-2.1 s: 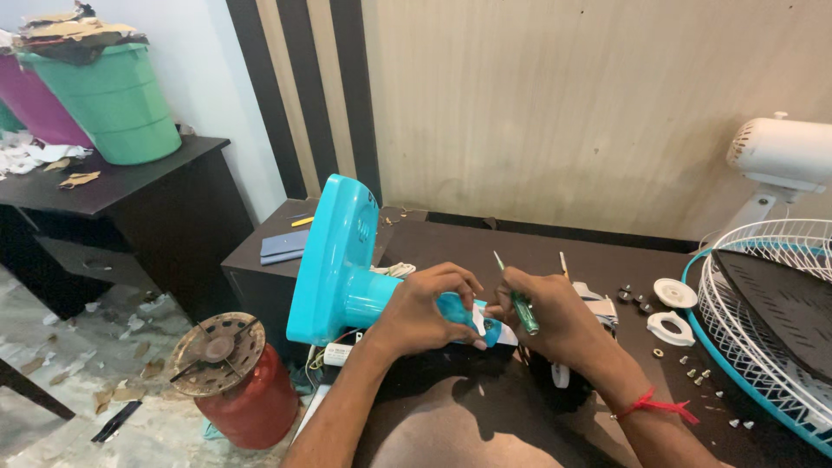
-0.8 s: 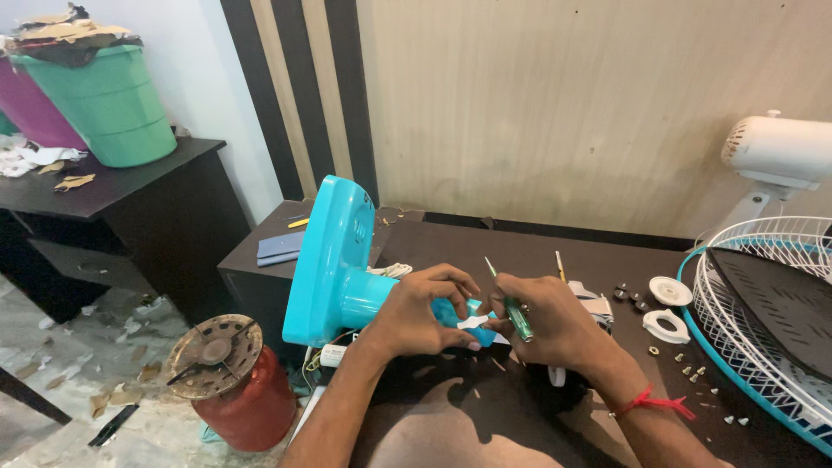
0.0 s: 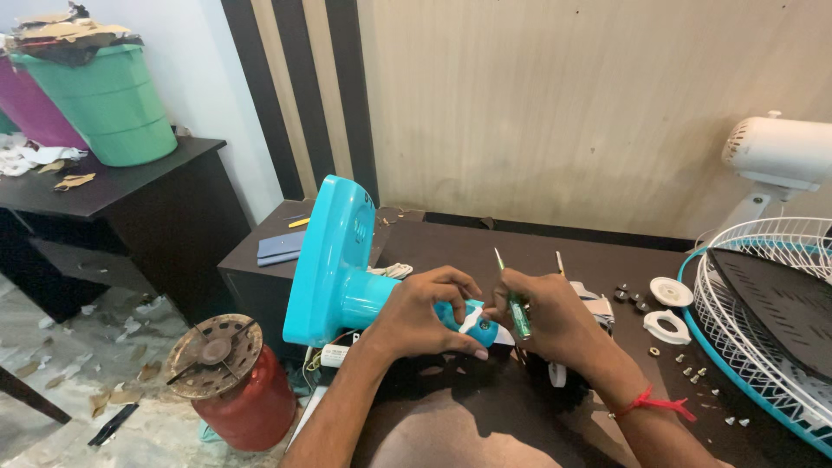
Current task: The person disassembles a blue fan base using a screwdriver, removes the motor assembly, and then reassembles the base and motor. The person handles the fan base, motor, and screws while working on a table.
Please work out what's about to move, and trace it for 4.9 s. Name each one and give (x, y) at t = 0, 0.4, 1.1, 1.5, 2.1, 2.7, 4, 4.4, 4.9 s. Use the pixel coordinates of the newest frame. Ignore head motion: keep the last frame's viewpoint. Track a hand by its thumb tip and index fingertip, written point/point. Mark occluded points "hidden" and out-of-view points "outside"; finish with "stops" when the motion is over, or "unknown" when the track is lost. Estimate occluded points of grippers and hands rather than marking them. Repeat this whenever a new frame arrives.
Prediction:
green-handled screwdriver: (516, 309) (509, 319) (536, 303) (568, 283) (673, 255) (732, 379) outside outside outside
white wing knob with bolt: (471, 320) (475, 318) (486, 308) (502, 285) (597, 258) (658, 362) outside stops
left hand: (479, 351)/(457, 324) (478, 333)/(470, 299) (473, 344)/(477, 288) (471, 350)/(467, 300) stops
right hand: (486, 320)/(505, 306) (495, 331)/(502, 318) (497, 310)/(527, 309) (522, 289)/(554, 288) (618, 259)/(648, 254) (690, 384)/(720, 380) outside outside outside/(756, 453)

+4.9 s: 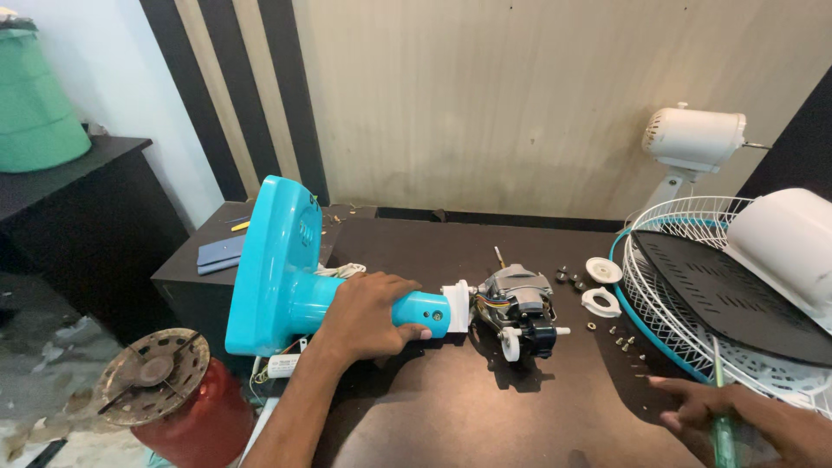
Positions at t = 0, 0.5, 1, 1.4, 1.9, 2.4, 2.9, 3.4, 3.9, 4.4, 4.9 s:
green-handled screwdriver: (723, 423) (543, 303) (452, 290) (452, 302) (447, 301) (449, 302) (445, 305) (441, 308) (436, 312) (438, 309) (436, 319)
right hand: (681, 433)/(670, 402) (514, 312)/(504, 304) (436, 306)/(441, 267) (436, 323)/(453, 288) (435, 321)/(442, 287) (436, 313)/(441, 276) (434, 318)/(429, 290) (427, 332)/(429, 304) (441, 323)/(424, 290) (444, 315)/(429, 282) (437, 322)/(422, 298)

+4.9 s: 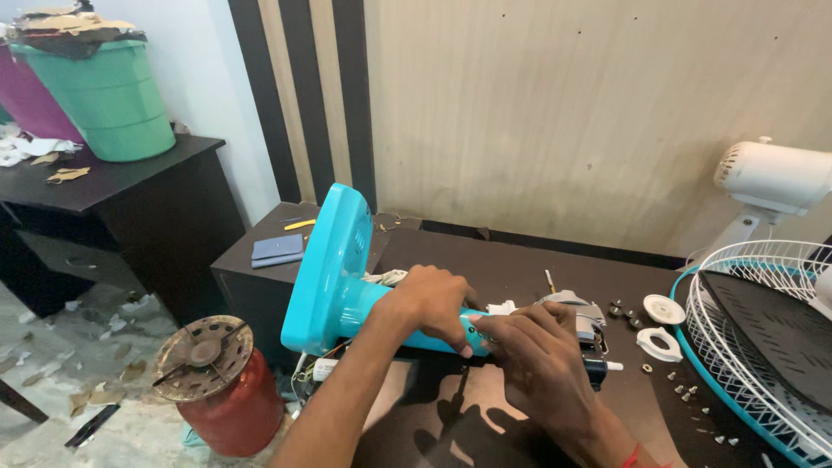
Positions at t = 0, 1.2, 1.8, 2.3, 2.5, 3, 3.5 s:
green-handled screwdriver: (489, 342) (556, 316) (486, 354) (480, 346) (481, 349) (474, 348) (484, 349)
left hand: (458, 354)/(465, 309) (450, 361)/(459, 331) (451, 362)/(467, 341) (476, 367)/(459, 330) (478, 351)/(471, 321) (446, 359)/(462, 319) (468, 360)/(460, 323)
right hand: (489, 345)/(478, 319) (533, 321)/(573, 277) (498, 372)/(481, 322) (491, 359)/(489, 327) (481, 361)/(496, 331) (468, 364)/(499, 336) (470, 364)/(493, 337)

